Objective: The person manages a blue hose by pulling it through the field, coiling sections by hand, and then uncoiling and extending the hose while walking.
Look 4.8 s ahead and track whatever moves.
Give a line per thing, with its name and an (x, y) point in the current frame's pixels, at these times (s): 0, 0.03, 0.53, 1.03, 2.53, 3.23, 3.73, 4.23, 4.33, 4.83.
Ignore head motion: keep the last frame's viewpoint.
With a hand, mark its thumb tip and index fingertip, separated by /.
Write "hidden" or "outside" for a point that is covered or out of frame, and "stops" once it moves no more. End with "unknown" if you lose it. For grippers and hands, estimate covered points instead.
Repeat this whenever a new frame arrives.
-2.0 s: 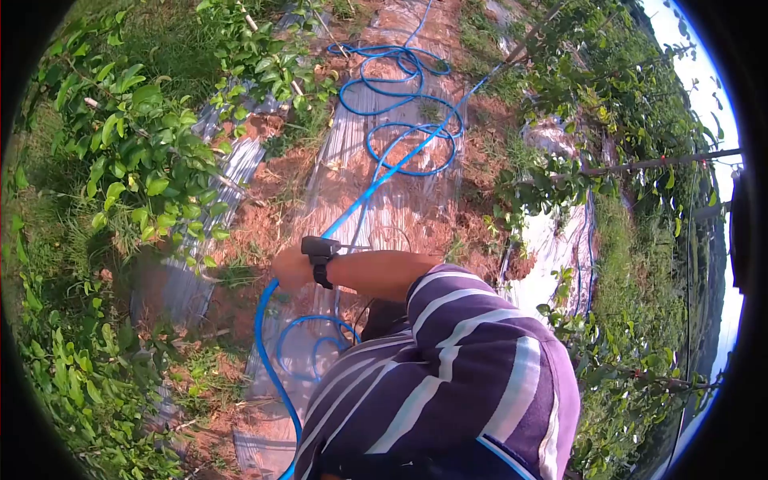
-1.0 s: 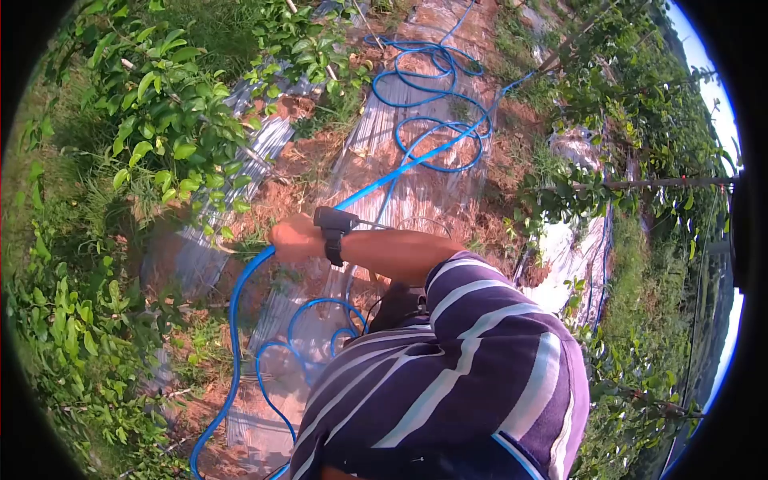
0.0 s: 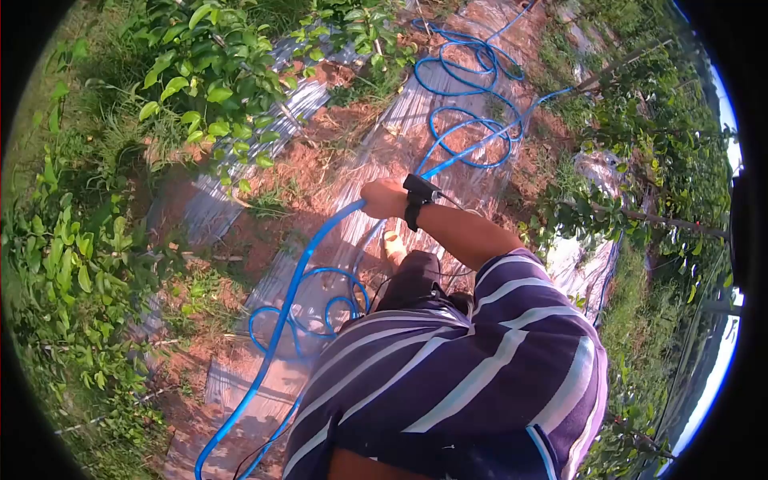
blue hose: (348, 211) (332, 214) (177, 385) (238, 343) (312, 212) (299, 279) (251, 296) (315, 282) (342, 284) (319, 255)
left hand: (201, 479)/outside (201, 479)/outside (212, 426)/(176, 424) (194, 376)/(192, 372) (176, 441)/(160, 436) (133, 425)/(131, 422) (227, 363)/(193, 336) (135, 420)/(134, 419) (138, 444)/(137, 444) (258, 351)/(224, 320)
right hand: (352, 211)/(356, 206) (352, 211)/(356, 206) (195, 380)/(194, 372) (275, 330)/(269, 325) (332, 216)/(338, 214) (339, 256)/(335, 250) (275, 286)/(277, 279) (353, 261)/(350, 255) (408, 235)/(408, 230) (263, 330)/(261, 322)

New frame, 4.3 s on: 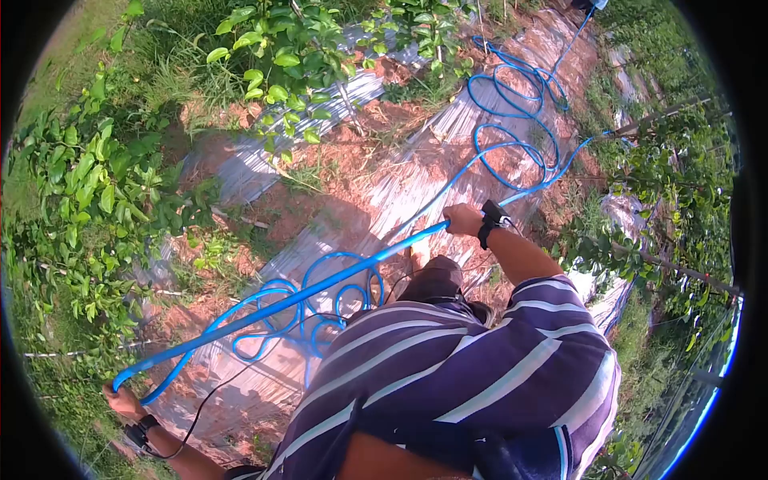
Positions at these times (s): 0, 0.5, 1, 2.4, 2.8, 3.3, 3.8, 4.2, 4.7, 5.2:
blue hose: (384, 254) (378, 214) (417, 240) (470, 168) (451, 186) (477, 202) (454, 143) (411, 183) (492, 245) (513, 243)
left hand: (114, 383)/(113, 382) (288, 300)/(263, 260) (120, 362)/(120, 358) (243, 317)/(224, 297) (346, 247)/(341, 238) (355, 260)/(354, 251) (346, 233)/(344, 231) (340, 257)/(337, 246) (366, 215)/(365, 212) (436, 157)/(434, 153)
right hand: (449, 226)/(450, 221) (301, 278)/(301, 271) (446, 232)/(444, 226) (399, 182)/(403, 180) (365, 219)/(375, 214) (486, 203)/(491, 200) (475, 160)/(480, 162) (438, 186)/(441, 185) (516, 253)/(517, 251) (510, 257)/(510, 258)

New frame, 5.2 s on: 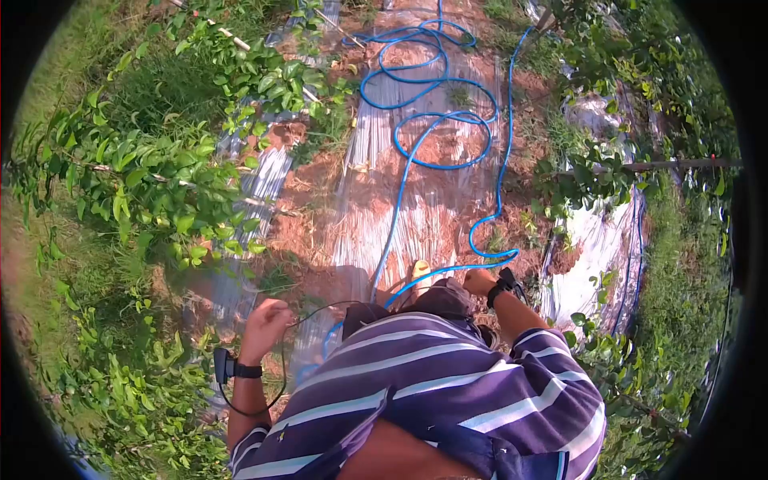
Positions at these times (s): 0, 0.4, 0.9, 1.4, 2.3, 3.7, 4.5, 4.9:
blue hose: (462, 268) (473, 246) (443, 113) (443, 113) (443, 113) (443, 113) (443, 113) outside
left hand: (289, 313)/(288, 306) (301, 258)/(298, 251) (291, 127)/(291, 128) (283, 56)/(282, 58) outside outside outside outside
right hand: (464, 286)/(467, 283) (477, 269)/(479, 270) (448, 189)/(450, 196) (415, 80)/(418, 84) (473, 13)/(473, 16) outside outside outside

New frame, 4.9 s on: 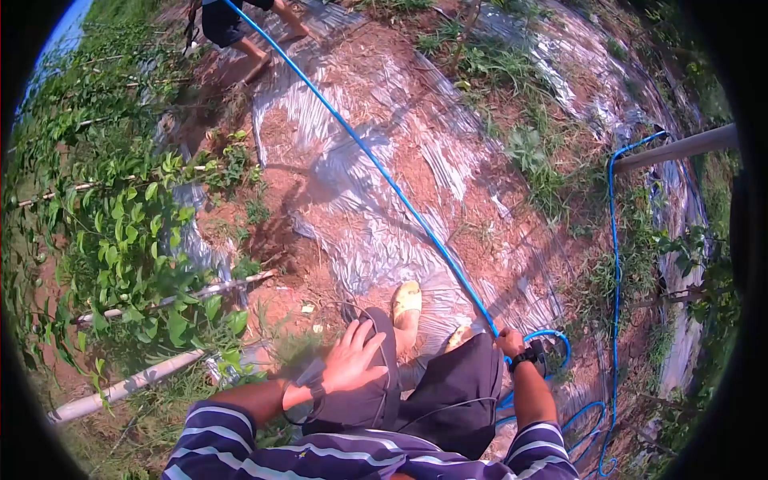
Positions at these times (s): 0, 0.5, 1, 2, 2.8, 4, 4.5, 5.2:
blue hose: (486, 317) (463, 293) (466, 285) hidden (432, 450) outside hidden outside
left hand: (381, 369)/(380, 335) (399, 329)/(399, 298) (396, 344)/(391, 312) unknown
right hand: (497, 338)/(500, 337) (486, 324)/(490, 325) (476, 308)/(479, 313) unknown

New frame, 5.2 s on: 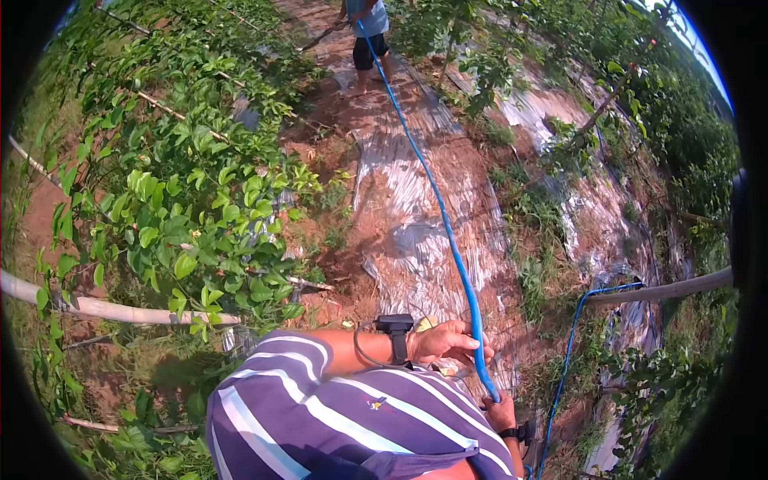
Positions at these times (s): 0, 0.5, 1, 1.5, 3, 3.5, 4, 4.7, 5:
blue hose: (479, 354) (472, 369) (463, 396) (465, 384) (460, 384) (461, 388) (452, 381) stops
left hand: (477, 343)/(486, 343) (450, 319)/(454, 326) (446, 350)/(448, 357) (452, 337)/(456, 345) (446, 331)/(447, 336) (450, 338)/(451, 346) (434, 334)/(435, 341) stops
right hand: (486, 399)/(490, 403) (489, 407)/(491, 412) (480, 428)/(485, 426) (481, 424)/(486, 423) (478, 421)/(480, 420) (473, 422)/(477, 423) (470, 414)/(476, 412) stops

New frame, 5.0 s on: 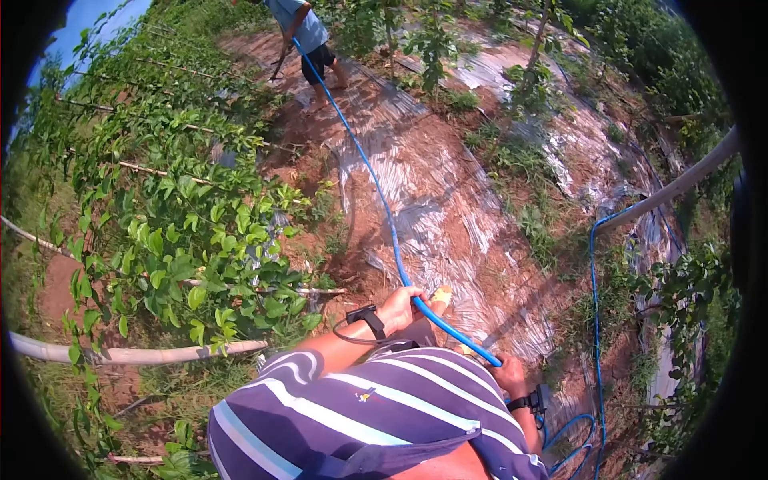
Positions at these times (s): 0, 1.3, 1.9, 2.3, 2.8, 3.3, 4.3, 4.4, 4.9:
blue hose: (456, 335) (452, 334) (454, 336) (458, 332) (468, 328) (492, 320) (451, 271) (449, 272) (462, 321)
left hand: (420, 289)/(423, 294) (420, 292)/(422, 297) (422, 295)/(425, 299) (425, 286)/(426, 293) (421, 252)/(420, 262) (396, 242)/(394, 253) (367, 238)/(361, 247) (362, 236)/(357, 245) (389, 257)/(384, 265)
right hand: (488, 366)/(494, 364) (485, 363)/(491, 361) (486, 365)/(492, 364) (488, 363)/(494, 361) (492, 368)/(497, 364) (508, 391)/(509, 395) (516, 332)/(519, 336) (514, 334)/(518, 338) (520, 376)/(523, 378)

